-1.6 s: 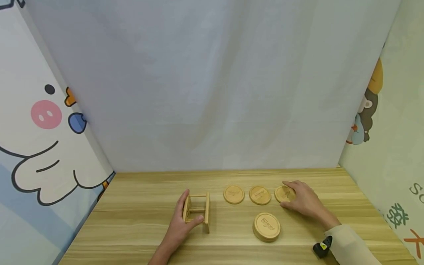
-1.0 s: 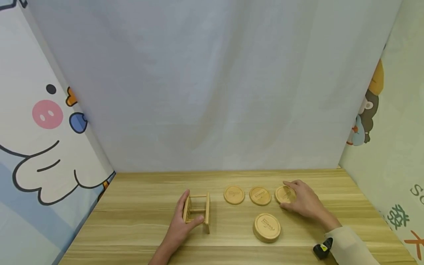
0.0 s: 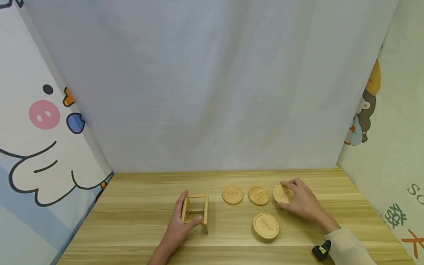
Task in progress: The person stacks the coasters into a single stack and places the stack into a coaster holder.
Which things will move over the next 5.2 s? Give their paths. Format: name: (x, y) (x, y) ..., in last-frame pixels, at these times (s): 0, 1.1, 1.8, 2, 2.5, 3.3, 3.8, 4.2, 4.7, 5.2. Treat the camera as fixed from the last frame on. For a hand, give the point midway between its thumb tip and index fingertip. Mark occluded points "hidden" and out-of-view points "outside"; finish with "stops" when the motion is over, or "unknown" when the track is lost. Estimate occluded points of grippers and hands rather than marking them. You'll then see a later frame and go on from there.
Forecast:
round wooden coaster: (284, 194) (284, 197) (283, 200) (283, 201) (282, 203) (282, 205) (281, 207) (280, 209) (277, 213) (274, 216)
right hand: (272, 191) (272, 193) (271, 196) (271, 197) (271, 197) (269, 200) (269, 202) (268, 203) (265, 207) (262, 210)

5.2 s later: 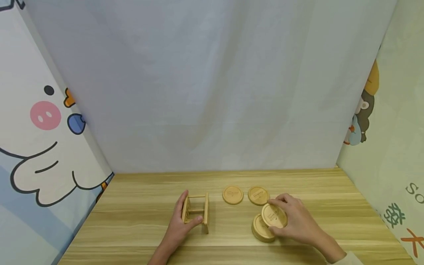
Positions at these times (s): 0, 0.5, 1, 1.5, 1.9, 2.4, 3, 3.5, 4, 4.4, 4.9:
round wooden coaster: (274, 216) (271, 219) (269, 221) stops
right hand: (262, 210) (259, 213) (257, 216) (255, 218) (255, 217) (254, 218) (255, 217) (255, 217) (254, 217) (254, 215) (254, 211)

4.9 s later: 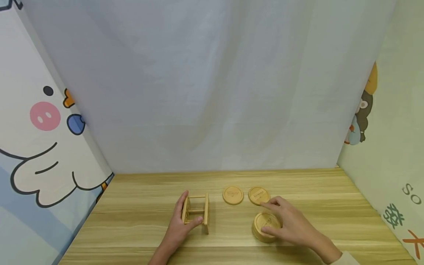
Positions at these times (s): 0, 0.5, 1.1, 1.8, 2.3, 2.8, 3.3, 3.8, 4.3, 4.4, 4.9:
right hand: (254, 211) (254, 205) (255, 196) (253, 189) (254, 187) (253, 186) stops

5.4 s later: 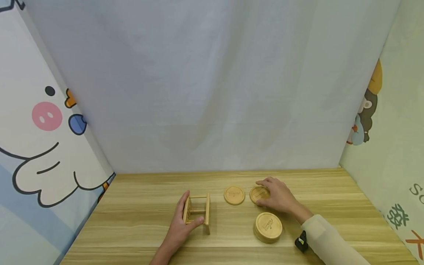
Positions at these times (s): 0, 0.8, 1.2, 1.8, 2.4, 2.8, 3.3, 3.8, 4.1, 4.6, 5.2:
round wooden coaster: (260, 196) (260, 195) (261, 195) (261, 196) (264, 196) (265, 195) (267, 195) (268, 195) (268, 197) (268, 201) (269, 208)
right hand: (251, 188) (250, 191) (251, 191) (251, 193) (255, 192) (255, 191) (257, 191) (258, 191) (257, 193) (257, 197) (259, 204)

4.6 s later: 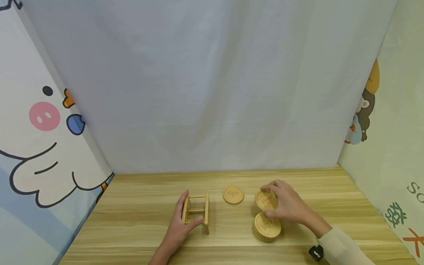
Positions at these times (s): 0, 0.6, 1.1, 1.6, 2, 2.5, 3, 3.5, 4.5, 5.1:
round wooden coaster: (266, 200) (268, 207) (268, 214) (268, 219) (268, 221) stops
right hand: (256, 197) (258, 204) (257, 210) (257, 215) (257, 217) (256, 218) (256, 218) (256, 218) (239, 204) (232, 198)

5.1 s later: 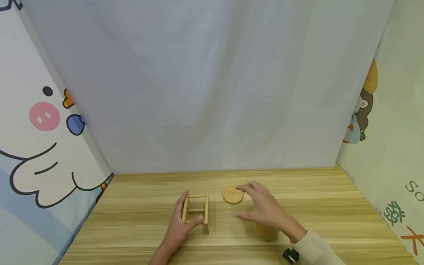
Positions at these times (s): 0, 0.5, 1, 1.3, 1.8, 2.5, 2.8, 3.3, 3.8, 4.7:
right hand: (232, 197) (225, 191) (225, 188) (226, 188) (225, 190) (225, 191) (225, 191) (225, 192) (226, 194) (226, 196)

